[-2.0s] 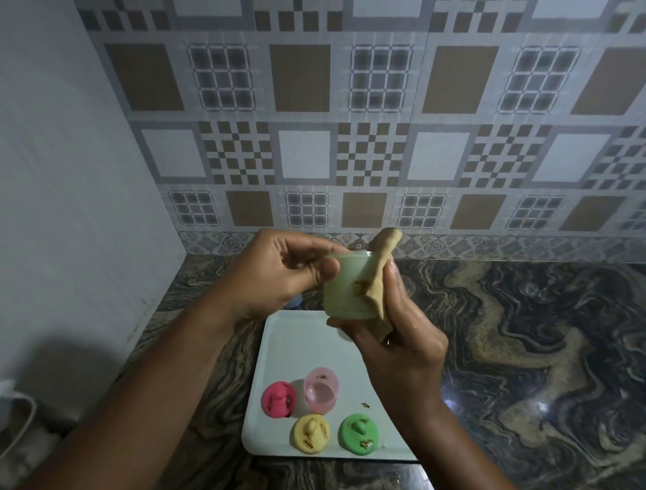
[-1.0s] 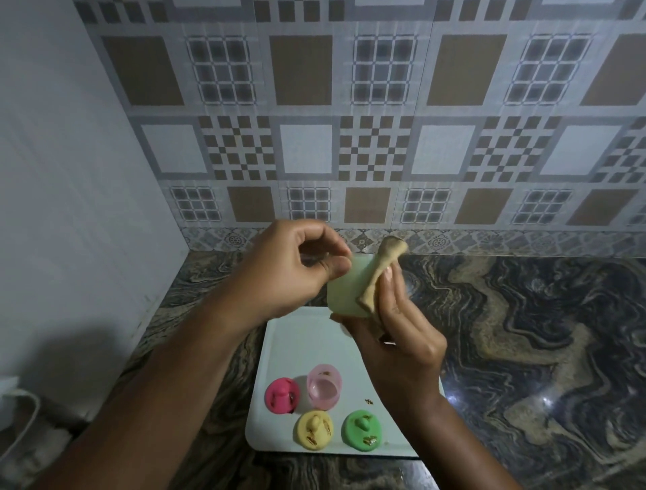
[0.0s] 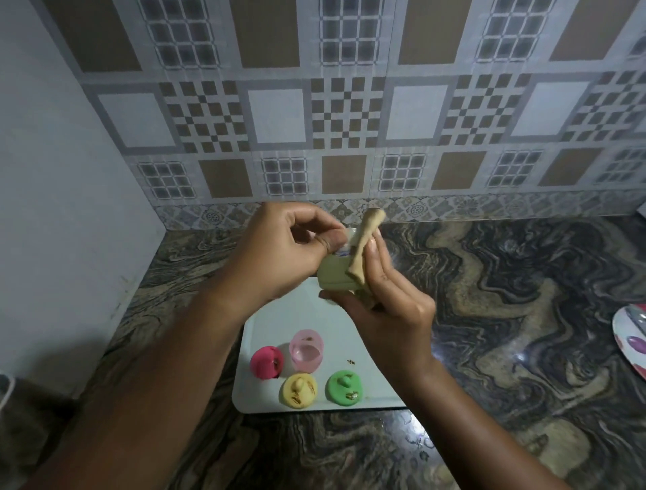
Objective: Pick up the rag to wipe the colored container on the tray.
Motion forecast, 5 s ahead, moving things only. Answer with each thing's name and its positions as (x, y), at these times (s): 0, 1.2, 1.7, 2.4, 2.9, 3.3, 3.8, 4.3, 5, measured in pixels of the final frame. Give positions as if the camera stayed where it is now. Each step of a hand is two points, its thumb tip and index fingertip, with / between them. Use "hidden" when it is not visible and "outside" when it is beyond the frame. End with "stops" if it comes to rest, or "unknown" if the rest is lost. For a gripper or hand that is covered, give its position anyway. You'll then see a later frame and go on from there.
tan rag: (363, 248) (381, 240) (384, 241) (377, 234) (364, 227) (346, 247) (346, 264) (323, 246) (320, 252)
translucent green cup: (339, 265) (350, 238) (351, 236) (349, 245) (339, 238) (326, 233) (305, 246) (305, 253) (302, 257)
left hand: (346, 232)/(349, 228) (333, 218)/(341, 208) (336, 212)/(343, 204) (355, 211)/(356, 202) (339, 213)/(342, 206) (320, 217)/(323, 209) (305, 242)/(304, 237) (301, 257)/(304, 259) (299, 264)/(301, 262)
right hand: (326, 286)/(366, 243) (348, 265)/(389, 223) (343, 261)/(382, 222) (337, 269)/(378, 229) (333, 265)/(366, 220) (347, 271)/(352, 244) (349, 245)/(349, 228) (324, 223)/(327, 219) (321, 230)/(321, 227)

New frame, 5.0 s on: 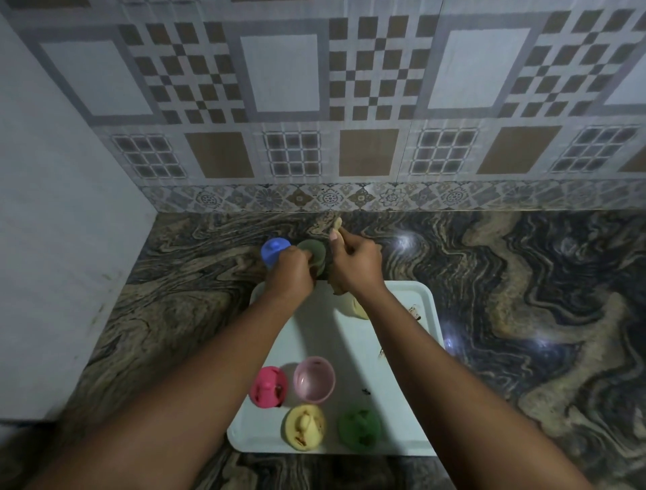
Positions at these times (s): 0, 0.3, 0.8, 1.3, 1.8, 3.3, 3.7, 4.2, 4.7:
tan rag: (334, 258) (335, 262) (365, 347) (393, 436) (402, 450) (394, 363) (393, 352) (391, 359) (393, 357)
green lid with knob: (359, 428) (359, 428) (359, 428) (366, 434) (378, 397) (367, 362) (366, 359) (363, 360) (359, 360)
left hand: (308, 270)/(310, 265) (311, 263)/(310, 248) (330, 347)/(331, 329) (347, 432)/(357, 418) (368, 398)/(369, 390) (376, 397)/(361, 331) (371, 397)/(385, 366) (367, 398)/(377, 347) (356, 391)/(382, 367)
right hand: (336, 232)/(336, 225) (338, 240)/(332, 233) (371, 317)/(357, 302) (391, 407)/(384, 387) (404, 409)/(392, 387) (397, 391)/(381, 356) (390, 385)/(384, 357) stops

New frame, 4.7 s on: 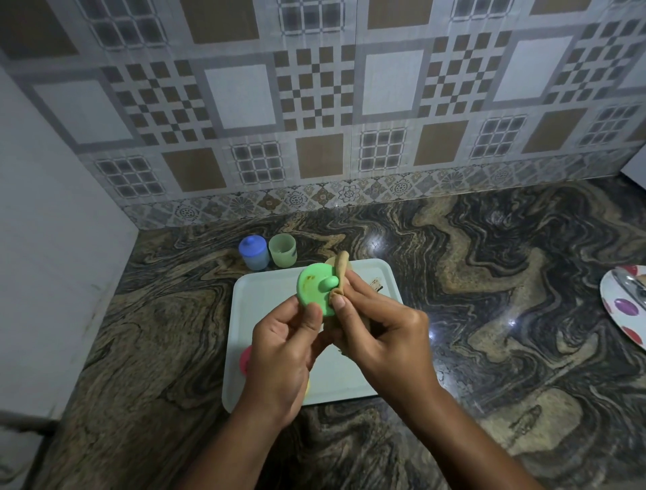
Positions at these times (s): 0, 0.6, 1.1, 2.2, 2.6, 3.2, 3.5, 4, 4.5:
tan rag: (340, 278) (336, 278) (338, 278) (339, 274) (339, 276) (318, 285) (319, 304) (327, 286) (333, 270)
green lid with knob: (318, 288) (317, 288) (323, 294) (322, 289) (319, 282) (306, 292) (311, 317) (309, 301) (308, 282)
left hand: (314, 299)/(333, 286) (303, 289)/(328, 285) (297, 285)/(331, 289) (319, 294)/(335, 283) (308, 289)/(333, 285) (334, 293)/(306, 325) (302, 287)/(296, 322) (297, 294)/(313, 313) (304, 303)/(317, 281)
right hand: (339, 300)/(335, 281) (339, 299)/(335, 280) (347, 296)/(338, 274) (344, 299)/(337, 277) (338, 299)/(335, 278) (326, 307)/(321, 286) (330, 316)/(319, 296) (335, 308)/(331, 286) (335, 293)/(331, 280)

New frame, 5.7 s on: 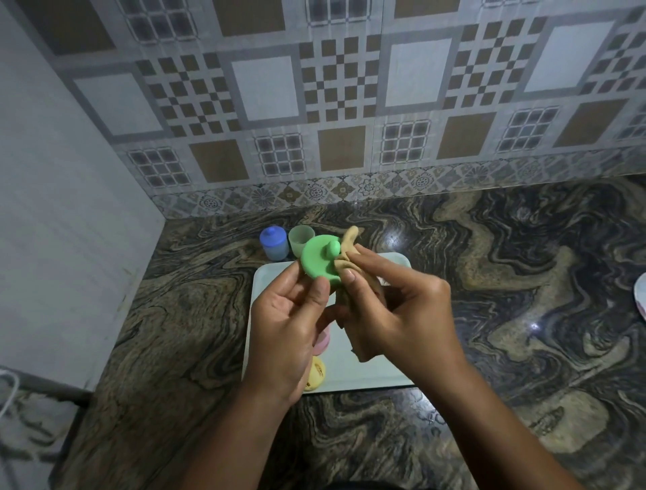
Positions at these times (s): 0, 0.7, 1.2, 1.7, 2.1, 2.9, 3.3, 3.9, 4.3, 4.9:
tan rag: (350, 265) (358, 266) (353, 282) (354, 269) (360, 272) (362, 270) (357, 269) (359, 272) (361, 277) (361, 278)
green lid with knob: (323, 258) (331, 269) (325, 266) (321, 264) (328, 268) (332, 267) (327, 268) (333, 276) (335, 271) (335, 267)
left hand: (326, 274)/(333, 257) (324, 284)/(333, 263) (311, 271)/(318, 247) (327, 282)/(312, 239) (336, 290)/(317, 244) (335, 292)/(318, 248) (327, 284)/(313, 248) (322, 282)/(318, 258) (329, 285)/(320, 247) (329, 281)/(320, 253)

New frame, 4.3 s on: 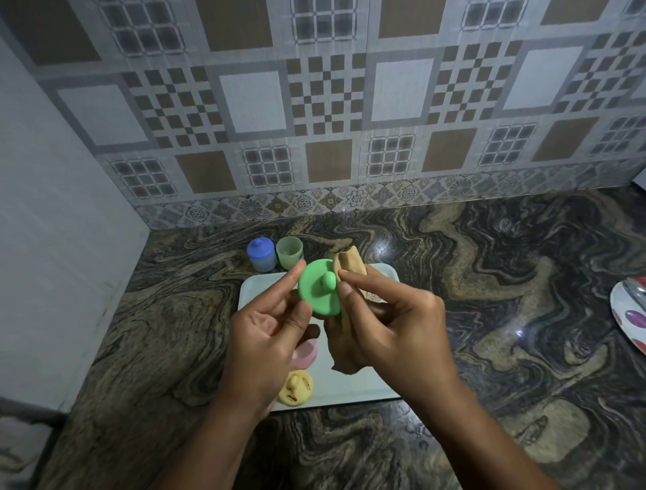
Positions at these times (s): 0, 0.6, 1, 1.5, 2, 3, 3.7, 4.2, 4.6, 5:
tan rag: (347, 293) (347, 294) (345, 292) (346, 283) (347, 285) (322, 226) (315, 218) (324, 223) (323, 233) (342, 242)
green lid with knob: (321, 287) (321, 283) (317, 282) (319, 281) (320, 285) (283, 248) (292, 243) stops
left hand: (316, 301)/(306, 263) (315, 297)/(307, 268) (303, 294)/(300, 270) (313, 302)/(305, 270) (313, 303)/(315, 275) (279, 248)/(275, 241) (289, 237)/(286, 236) (289, 239)/(284, 237) (291, 245)/(284, 239) (305, 224)/(302, 218)
right hand: (345, 290)/(338, 279) (346, 286)/(339, 275) (342, 296)/(335, 285) (343, 290)/(335, 280) (344, 285)/(337, 274) (322, 248)/(312, 235) (312, 226)/(307, 225) (322, 226)/(320, 231) (319, 227)/(322, 222) (348, 225)/(342, 212)

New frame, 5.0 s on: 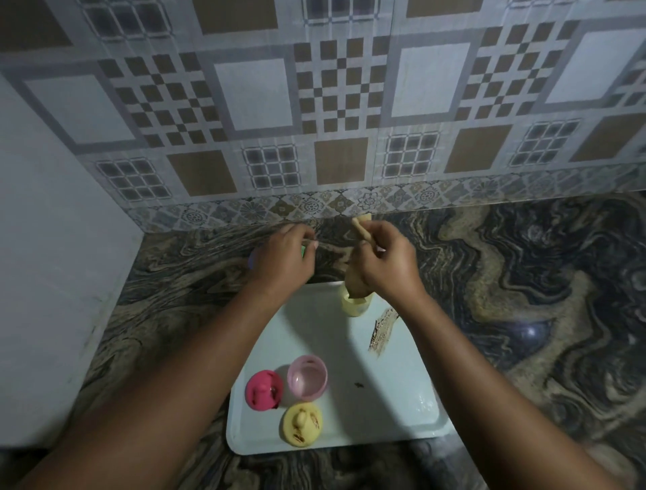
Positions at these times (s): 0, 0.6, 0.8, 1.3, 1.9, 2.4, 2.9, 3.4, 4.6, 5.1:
tan rag: (357, 263) (380, 320) (380, 320) (381, 310) (393, 308) (422, 319) (421, 323) (416, 329) (420, 310) (422, 319)
translucent yellow cup: (354, 302) (358, 299) (356, 302) (354, 306) (362, 324) (387, 314) (385, 310) (379, 319) (384, 322) (385, 320)
left hand: (314, 241)/(311, 233) (352, 308)/(352, 300) (343, 303)/(348, 303) (337, 277)/(344, 275) (350, 285)/(362, 280) (373, 276)/(372, 249) (349, 284)/(362, 258) (363, 296)/(367, 277) (386, 284)/(386, 275) (376, 286)/(382, 266)
right hand: (365, 243)/(358, 227) (388, 309)/(378, 291) (389, 311)/(380, 289) (376, 312)/(377, 271) (350, 362)/(391, 287) (364, 354)/(419, 283) (370, 354)/(422, 275) (363, 362)/(427, 283) (373, 351)/(424, 290) (386, 357)/(427, 291)

